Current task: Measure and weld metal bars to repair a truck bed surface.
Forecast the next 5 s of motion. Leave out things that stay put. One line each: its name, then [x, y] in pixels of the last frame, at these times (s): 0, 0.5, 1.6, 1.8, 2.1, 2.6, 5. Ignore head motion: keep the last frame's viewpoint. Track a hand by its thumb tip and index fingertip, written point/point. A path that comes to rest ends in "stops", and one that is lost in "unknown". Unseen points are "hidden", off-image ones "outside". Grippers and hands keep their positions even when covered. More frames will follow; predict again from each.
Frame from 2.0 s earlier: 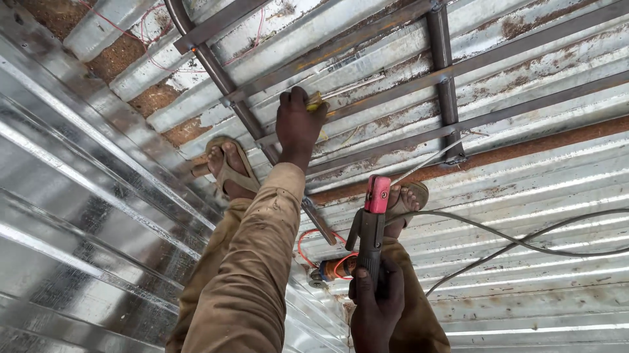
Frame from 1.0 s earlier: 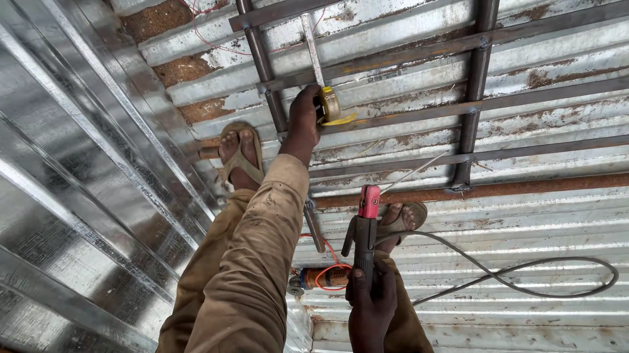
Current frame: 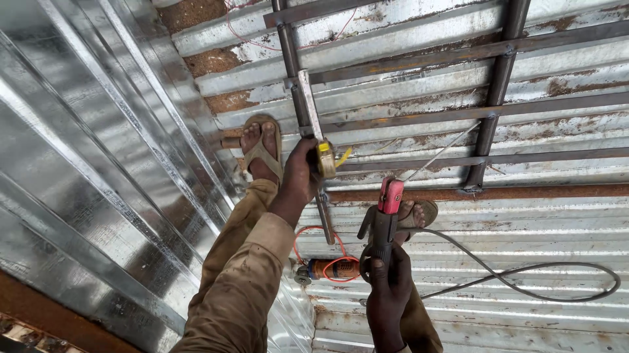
yellow tape measure: [325, 160] [304, 231] [322, 228] [323, 237] [394, 233] [537, 276] hidden
red and black welding electrode holder: [384, 222] [392, 260] [434, 321] [446, 317] [536, 327] outside hidden
left hand: [313, 139]/[322, 141] [295, 208]/[307, 212] [327, 220]/[324, 223] [334, 223]/[328, 219] [405, 243]/[397, 222] [445, 278]/[457, 264] unknown
right hand: [378, 260]/[385, 245] [390, 304]/[391, 288] [416, 352]/[425, 340] [431, 349]/[439, 338] outside/[535, 348] outside unknown

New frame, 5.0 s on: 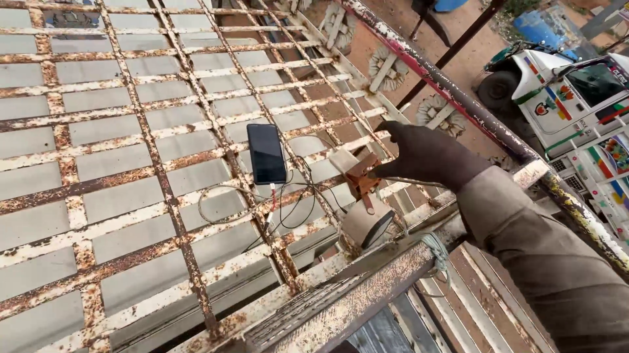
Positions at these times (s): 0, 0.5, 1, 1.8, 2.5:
orange extension socket box: [364, 176] [372, 186] [395, 168] [418, 171] [424, 167]
white phone charger: [343, 161] [343, 161] [376, 159] [389, 163] [335, 142]
right hand: [375, 171]/[382, 128] [350, 193]/[368, 172] [393, 175]/[391, 130] [410, 195]/[414, 140] [410, 191]/[420, 146]

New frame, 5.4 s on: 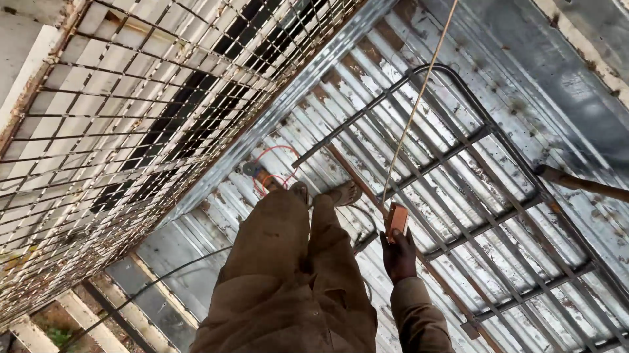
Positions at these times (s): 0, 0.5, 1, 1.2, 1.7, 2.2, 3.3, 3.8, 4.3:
orange angle grinder with cord: [263, 177] [263, 177] [263, 177] [263, 177] [271, 166] [261, 162] hidden hidden [216, 226]
orange extension socket box: [396, 221] [373, 213] [357, 197] [355, 188] [350, 170] [346, 155] [346, 165] [344, 172] [318, 170]
right hand: [398, 234]/[398, 221] [368, 221]/[373, 209] [346, 205]/[362, 193] [341, 195]/[359, 185] [347, 152]/[350, 149] [332, 160]/[356, 155] [335, 174]/[353, 161] [333, 182]/[350, 168] [310, 181]/[331, 159]

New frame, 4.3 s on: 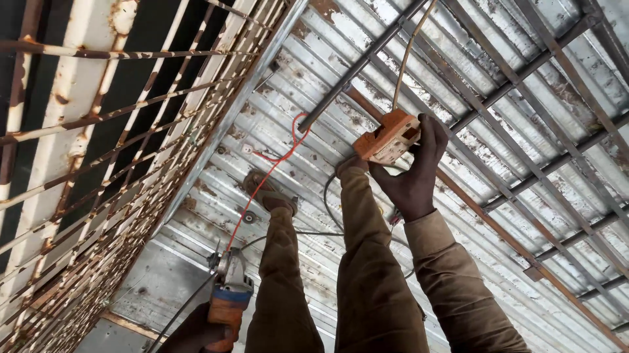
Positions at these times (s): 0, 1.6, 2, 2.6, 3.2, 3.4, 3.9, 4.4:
orange angle grinder with cord: [229, 302] hidden [273, 223] [273, 222] [269, 218] [268, 216] [258, 214] [310, 179]
right hand: [371, 158]/[422, 112] [300, 115]/[306, 120] [302, 118]/[308, 121] [304, 121]/[308, 122] [304, 118]/[312, 123] [301, 120]/[307, 127] [245, 152]/[248, 142] [326, 146]/[322, 147]

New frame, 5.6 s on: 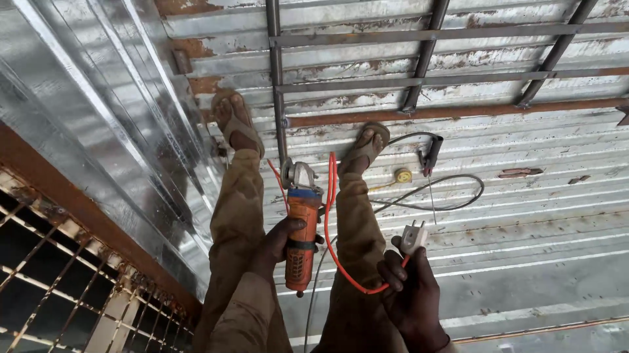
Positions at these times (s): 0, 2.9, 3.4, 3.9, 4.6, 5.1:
orange angle grinder with cord: [302, 227] hidden hidden [249, 178] [396, 172] [382, 169]
right hand: [422, 253]/[394, 246] outside outside [267, 136]/[264, 131] [401, 166]/[386, 151] [391, 159]/[373, 154]

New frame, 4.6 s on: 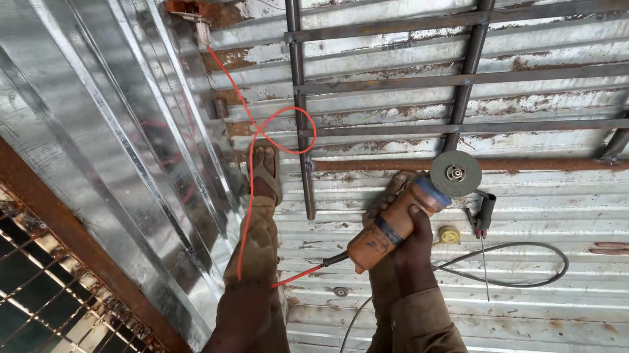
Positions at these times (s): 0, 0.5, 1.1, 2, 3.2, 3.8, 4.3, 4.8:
orange angle grinder with cord: [403, 214] [391, 209] [371, 206] [308, 153] [314, 126] [311, 121] stops
right hand: [408, 208]/[394, 189] [401, 199]/[383, 192] [367, 199]/[364, 185] [299, 147]/[304, 143] [298, 122]/[307, 122] [298, 121]/[307, 123] stops

